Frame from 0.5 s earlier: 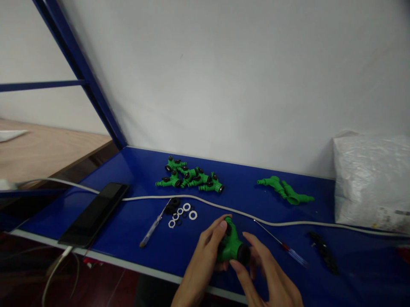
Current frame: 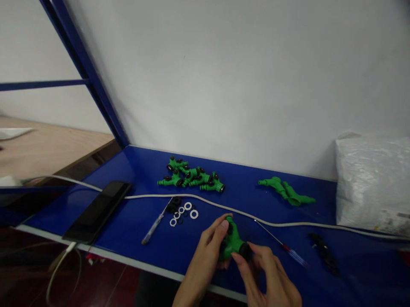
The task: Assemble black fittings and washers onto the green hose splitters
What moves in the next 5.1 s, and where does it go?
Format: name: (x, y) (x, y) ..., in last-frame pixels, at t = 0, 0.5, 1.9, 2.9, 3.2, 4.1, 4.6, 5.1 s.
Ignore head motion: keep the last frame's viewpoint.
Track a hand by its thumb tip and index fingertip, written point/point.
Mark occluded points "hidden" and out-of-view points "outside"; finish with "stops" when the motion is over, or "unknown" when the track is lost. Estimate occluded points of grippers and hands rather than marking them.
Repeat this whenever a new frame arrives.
green hose splitter with black knobs: (231, 241) (202, 252) hidden (229, 236) (230, 237) (229, 236) (233, 237) (233, 238)
black threaded fitting: (245, 252) (214, 261) hidden (240, 240) (241, 240) (239, 239) (244, 243) (244, 248)
white washer: hidden hidden (205, 244) (245, 245) (244, 242) (241, 240) (244, 244) (247, 249)
left hand: (226, 219)/(228, 218) (192, 226)/(203, 223) unknown
right hand: (240, 259)/(242, 248) (233, 248)/(224, 247) (207, 241)/(201, 246) (257, 264)/(242, 247) (255, 260)/(240, 244) (248, 259)/(239, 244) (251, 248)/(244, 250) (244, 249)/(245, 244)

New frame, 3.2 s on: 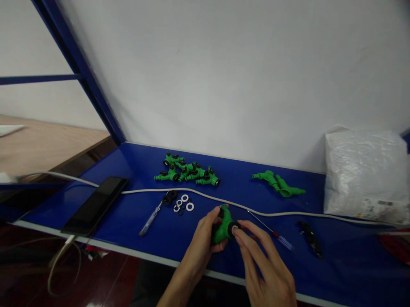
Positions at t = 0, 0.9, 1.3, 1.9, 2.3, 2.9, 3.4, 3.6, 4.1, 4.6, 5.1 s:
green hose splitter with black knobs: (224, 226) (222, 225) (226, 226) (226, 228) (226, 228) (227, 217) stops
black threaded fitting: (234, 229) (232, 227) (236, 231) (236, 235) (236, 237) (234, 231) stops
left hand: (218, 206)/(224, 212) (218, 205)/(226, 216) (219, 206)/(226, 216) (219, 208)/(225, 208) (219, 208)/(225, 205) (218, 210)/(222, 201) (226, 215)/(229, 207) (229, 216)/(231, 208) (228, 217)/(230, 210) (222, 215)/(223, 208) (223, 217)/(224, 209)
right hand: (245, 244)/(232, 231) (238, 244)/(230, 231) (241, 234)/(235, 236) (235, 235)/(237, 231) (234, 233)/(237, 238) (235, 232)/(233, 222) (232, 233)/(231, 224) (233, 233)/(231, 226) (235, 233)/(232, 227) (234, 230)/(228, 221) (236, 230)/(231, 223)

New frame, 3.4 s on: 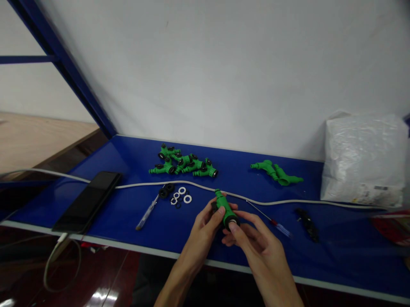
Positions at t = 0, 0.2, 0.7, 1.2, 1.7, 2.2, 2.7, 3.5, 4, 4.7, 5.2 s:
green hose splitter with black knobs: (225, 210) (226, 211) (226, 210) (222, 209) (223, 210) (233, 213) (230, 212) (227, 210) (227, 209) (223, 205) (224, 213)
black threaded fitting: (231, 223) (233, 223) (233, 223) (232, 222) (233, 224) (243, 219) (237, 225) (234, 226) (234, 225) (229, 218) (237, 223)
left hand: (224, 206)/(227, 198) (227, 207)/(229, 199) (226, 209)/(228, 200) (220, 206)/(221, 199) (221, 208)/(222, 200) (224, 205)/(228, 214) (225, 206)/(222, 200) (221, 208)/(222, 198) (222, 209)/(221, 199) (221, 205)/(223, 195) (214, 203)/(216, 205)
right hand: (230, 224)/(229, 215) (231, 224)/(229, 216) (233, 224)/(230, 217) (232, 221)/(226, 212) (235, 222)/(229, 214) (246, 218)/(241, 207) (239, 221)/(236, 214) (235, 222)/(232, 219) (234, 223)/(232, 221) (233, 223)/(231, 211) (237, 222)/(231, 210)

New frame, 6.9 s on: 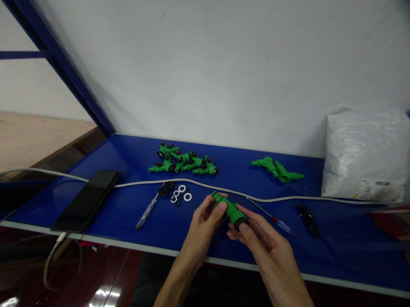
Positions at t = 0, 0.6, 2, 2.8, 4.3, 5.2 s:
green hose splitter with black knobs: (231, 211) (231, 211) (235, 210) (233, 207) (234, 210) (244, 193)
left hand: (225, 203)/(227, 198) (226, 208)/(219, 211) (233, 206)/(234, 196) (233, 212)/(232, 197) (214, 197)/(218, 191) (221, 210)/(223, 199)
right hand: (240, 223)/(235, 208) (244, 216)/(236, 207) (247, 217)/(243, 221) (243, 223)/(240, 217) (234, 223)/(247, 214) (244, 203)/(251, 195)

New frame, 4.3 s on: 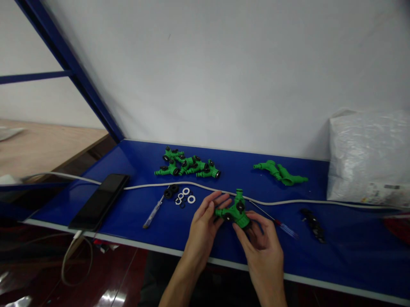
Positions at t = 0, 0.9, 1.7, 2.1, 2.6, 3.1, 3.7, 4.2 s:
green hose splitter with black knobs: (236, 212) (245, 196) (206, 170) stops
black threaded fitting: (248, 226) hidden (215, 173) stops
plain green hose splitter: (268, 167) (268, 167) (268, 167) (267, 168) (265, 166) (228, 209) (230, 217) (237, 213)
left hand: (216, 199)/(220, 193) (222, 211)/(225, 201) (225, 218)/(232, 217) (227, 219)/(232, 219) (223, 214)/(225, 207) (224, 211)/(223, 200) (226, 214)/(222, 202) (231, 222)/(223, 196)
right hand: (236, 225)/(248, 216) (245, 205)/(253, 198) (224, 178)/(221, 175) (271, 170)/(267, 162) (260, 174)/(255, 169) (231, 211)/(226, 207) (298, 225)/(293, 224) (309, 216)/(306, 212)

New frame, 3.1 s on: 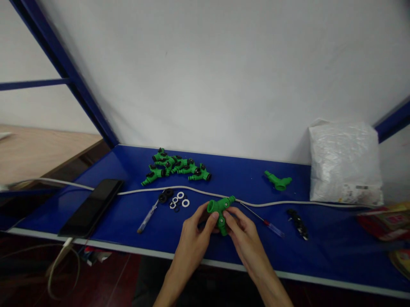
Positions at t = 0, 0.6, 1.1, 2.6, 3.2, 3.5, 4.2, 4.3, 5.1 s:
plain green hose splitter: (220, 210) (222, 218) (228, 214) (212, 217) (208, 217) (208, 217) (209, 217) (209, 216) (214, 218)
small black valve knob: hidden hidden hidden (237, 219) (220, 214) (220, 214) (220, 216) (220, 215) (224, 219)
screwdriver with red and blue handle: (265, 222) (265, 222) (265, 222) (265, 222) (265, 222) (265, 222) (265, 222) (265, 222) (259, 213)
left hand: (218, 213)/(217, 203) (220, 216)/(216, 205) (225, 224)/(217, 199) (211, 225)/(208, 207) (210, 225)/(208, 207) (209, 224)/(207, 207) (208, 225)/(207, 208) (209, 225)/(208, 206) (209, 222)/(209, 213)
right hand: (225, 213)/(220, 210) (285, 225)/(281, 224) (296, 216)/(294, 214) (240, 219)/(236, 215) (220, 215)/(221, 216) (219, 215)/(222, 223) (220, 217)/(221, 221) (219, 218)/(220, 221) (265, 221)/(266, 218)

